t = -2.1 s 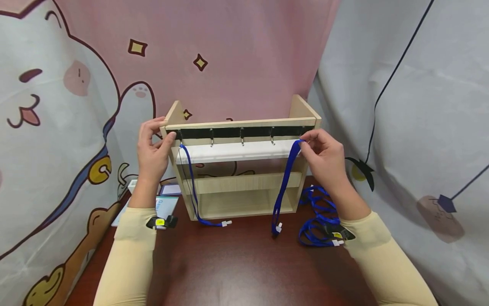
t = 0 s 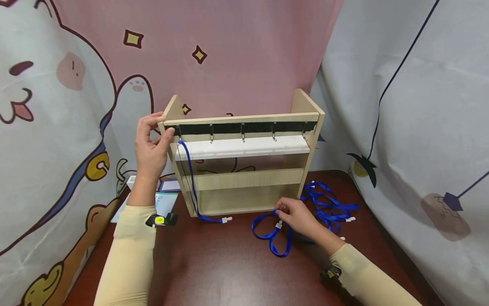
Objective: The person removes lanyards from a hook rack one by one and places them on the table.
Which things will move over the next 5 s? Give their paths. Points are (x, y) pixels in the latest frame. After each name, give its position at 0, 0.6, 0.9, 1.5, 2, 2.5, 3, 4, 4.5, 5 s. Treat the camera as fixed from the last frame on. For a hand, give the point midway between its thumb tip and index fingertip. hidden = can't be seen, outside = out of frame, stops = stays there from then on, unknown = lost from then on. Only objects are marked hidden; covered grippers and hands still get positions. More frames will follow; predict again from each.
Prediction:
blue lanyard with white clip: (274, 231) (270, 236) (260, 248) stops
blue lanyard with white clip: (194, 191) (194, 191) (194, 191) (194, 191) (194, 191) (192, 194) (189, 192) (198, 189) (204, 185) (216, 182)
right hand: (282, 212) (273, 223) (272, 221) (235, 187) (193, 152) (185, 145) (183, 143) (191, 141) (206, 131) (220, 122)

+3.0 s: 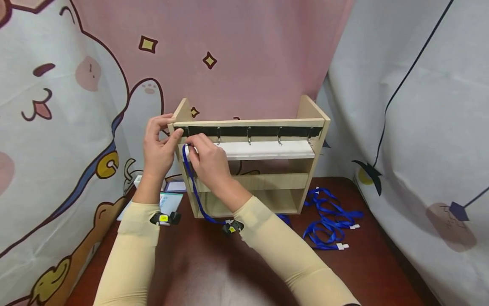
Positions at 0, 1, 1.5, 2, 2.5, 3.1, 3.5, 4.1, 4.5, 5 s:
blue lanyard with white clip: (196, 192) (206, 190) (212, 185) (223, 183) (232, 179) (229, 196) (225, 213) (221, 232) (221, 241) (219, 247)
right hand: (193, 144) (201, 142) (216, 133) (229, 125) (238, 126) (233, 147) (229, 165) (228, 192) (230, 211) (226, 232)

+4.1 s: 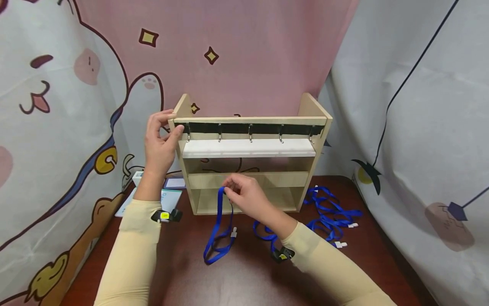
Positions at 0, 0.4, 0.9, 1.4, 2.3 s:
blue lanyard with white clip: (222, 229) (221, 238) (218, 244) stops
right hand: (228, 190) (230, 209) (226, 229) (224, 237) (227, 232)

